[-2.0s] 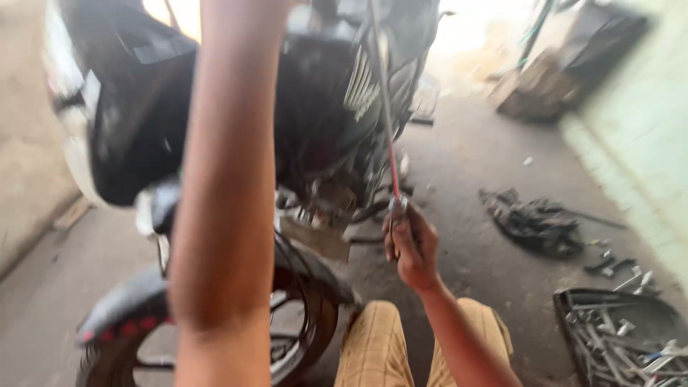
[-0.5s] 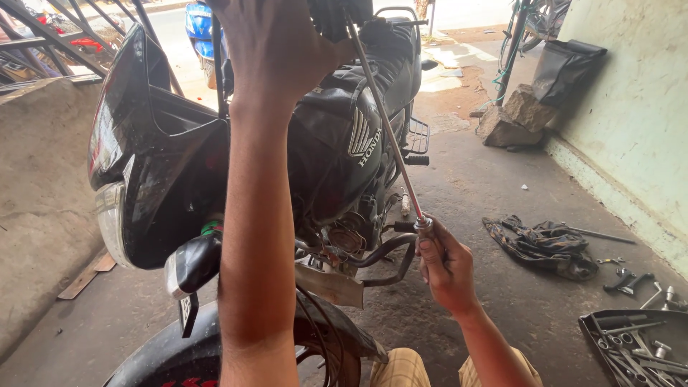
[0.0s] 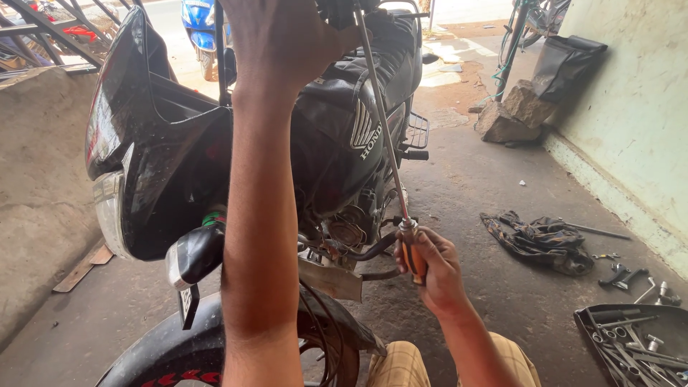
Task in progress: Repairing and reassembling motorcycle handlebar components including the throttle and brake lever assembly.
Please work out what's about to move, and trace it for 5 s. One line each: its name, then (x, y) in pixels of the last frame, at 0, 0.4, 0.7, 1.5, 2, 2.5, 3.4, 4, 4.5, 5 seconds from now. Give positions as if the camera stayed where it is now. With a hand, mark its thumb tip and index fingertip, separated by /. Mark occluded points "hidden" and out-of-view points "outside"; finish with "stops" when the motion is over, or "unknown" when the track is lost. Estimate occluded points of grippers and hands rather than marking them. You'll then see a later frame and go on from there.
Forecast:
long screwdriver with orange handle: (389, 146) (383, 144) (382, 136) (378, 124) (376, 142) (373, 136) (374, 139) (373, 140) (376, 142) (381, 150)
right hand: (419, 235)/(403, 236) (410, 222)/(395, 225) (399, 216)/(391, 212) (417, 234)/(397, 228) (397, 238)/(394, 219) (395, 238)/(399, 220) (407, 232)/(385, 227) (403, 235)/(397, 223) (396, 235)/(398, 226) (410, 232)/(387, 237)

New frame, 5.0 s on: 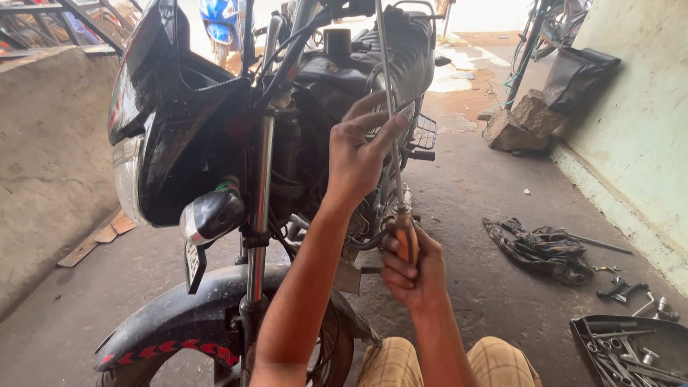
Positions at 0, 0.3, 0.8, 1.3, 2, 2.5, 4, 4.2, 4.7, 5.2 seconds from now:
long screwdriver with orange handle: (393, 138) (393, 130) (390, 138) (391, 139) (384, 151) (390, 150) (396, 151) (400, 157) (406, 147) (421, 151)
left hand: (402, 117)/(402, 114) (400, 115)/(398, 112) (394, 124)/(405, 135) (397, 118)/(405, 125) (390, 120)/(401, 124) (392, 121)/(405, 118) (408, 117)/(412, 108) (414, 118)/(415, 108) (417, 106)/(419, 96) (437, 109)/(436, 99)
right hand: (415, 222)/(392, 226) (408, 228)/(408, 219) (398, 261)/(408, 243) (405, 279)/(409, 260) (417, 280)/(394, 272) (415, 256)/(385, 259) (403, 256)/(398, 243) (412, 255)/(386, 251) (404, 236)/(392, 238) (431, 230)/(406, 249)

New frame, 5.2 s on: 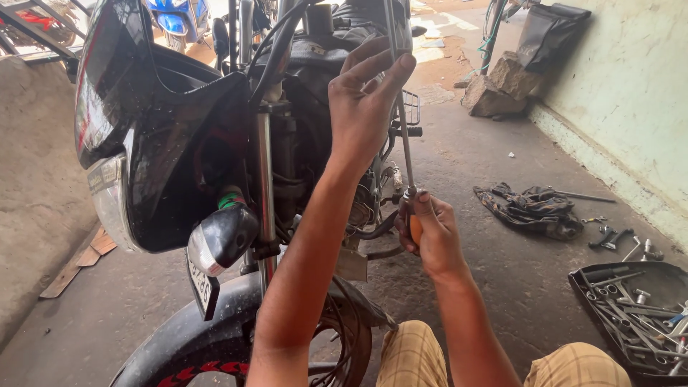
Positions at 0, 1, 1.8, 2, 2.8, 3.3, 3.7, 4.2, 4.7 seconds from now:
long screwdriver with orange handle: (402, 113) outside (546, 265) (562, 274) outside hidden hidden hidden hidden
dark checked rag: (529, 210) (529, 210) (529, 210) (573, 251) outside hidden hidden hidden hidden
chrome motorcycle handlebar with black grips: outside outside outside outside outside outside outside outside (206, 29)
left hand: (410, 64)/(408, 54) (463, 189)/(449, 172) unknown
right hand: (425, 193)/(403, 217) (648, 371)/(646, 378) (549, 283)/(555, 277) (545, 289)/(555, 300) outside unknown

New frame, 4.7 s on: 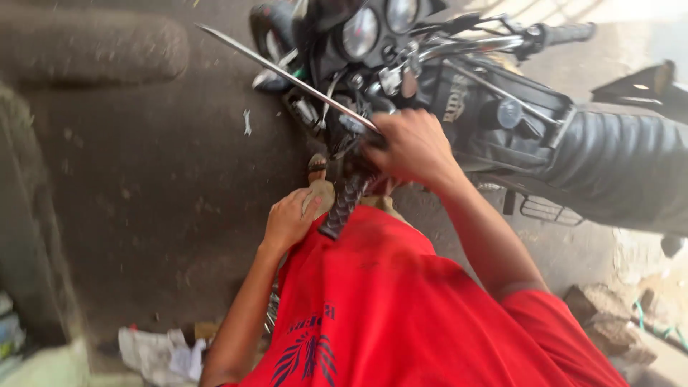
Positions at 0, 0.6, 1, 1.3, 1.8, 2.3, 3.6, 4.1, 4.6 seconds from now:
long screwdriver with orange handle: (323, 97) (403, 105) (449, 91) (321, 115) (290, 169) (449, 159) (508, 189) (526, 184) (422, 142)
dark checked rag: (378, 145) (385, 137) (405, 156) (332, 146) (349, 128) (413, 181) (480, 237) stops
chrome motorcycle handlebar with black grips: (398, 71) (378, 76) (381, 67) (381, 70) (376, 74) (384, 74) (398, 91) stops
left hand: (318, 199)/(309, 191) (346, 191)/(317, 171) (374, 184)/(337, 181) (367, 190)/(337, 182) (356, 187)/(337, 188) (371, 185)/(335, 161) (380, 190)/(339, 161) (386, 185)/(355, 172) (358, 167)/(351, 179)
right hand: (368, 149)/(385, 146) (404, 153)/(405, 147) (436, 172)/(437, 165) (352, 146)/(374, 137) (336, 168)/(337, 159) (455, 204)/(459, 196) (473, 211)/(478, 211) (484, 210)/(491, 207) (395, 181)/(409, 193)

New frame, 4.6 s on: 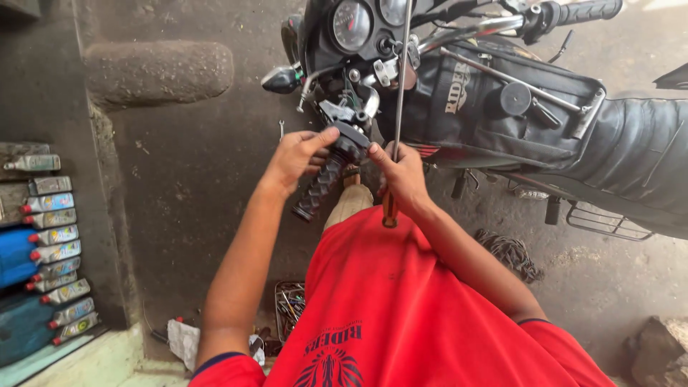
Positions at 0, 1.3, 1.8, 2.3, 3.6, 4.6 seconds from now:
long screwdriver with orange handle: (400, 108) (441, 137) (424, 59) (416, 43) (408, 37) (408, 37)
chrome motorcycle handlebar with black grips: (398, 62) (378, 54) stops
left hand: (333, 130)/(331, 146) (289, 152)/(292, 129) (337, 169)/(344, 162) (383, 167)/(375, 172) (416, 122)/(403, 115) (311, 139)/(318, 138)
right hand: (372, 149)/(388, 165) (423, 161)/(424, 154) (437, 102)/(438, 82) (434, 66)/(431, 52) (341, 56)/(330, 43) (342, 76)/(338, 74)

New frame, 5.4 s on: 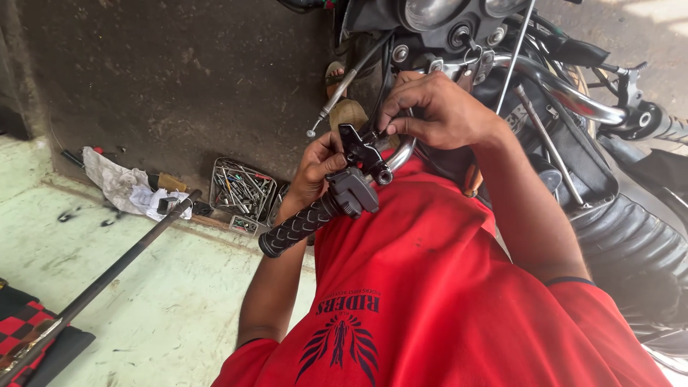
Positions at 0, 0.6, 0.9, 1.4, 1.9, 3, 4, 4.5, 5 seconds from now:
left hand: (345, 155)/(341, 153) (346, 153)/(351, 146) (347, 152)/(355, 146) (352, 153)/(361, 147) (351, 158)/(362, 151) (351, 157)/(360, 151) (357, 161)/(362, 154) (335, 113)/(360, 114) (375, 121)/(385, 118)
right hand: (390, 133)/(383, 125) (389, 133)/(382, 123) (387, 136)/(382, 123) (398, 128)/(394, 104) (396, 135)/(387, 126) (397, 135)/(389, 131) (394, 133)/(397, 123) (604, 110)/(568, 81) (611, 238)/(617, 234)

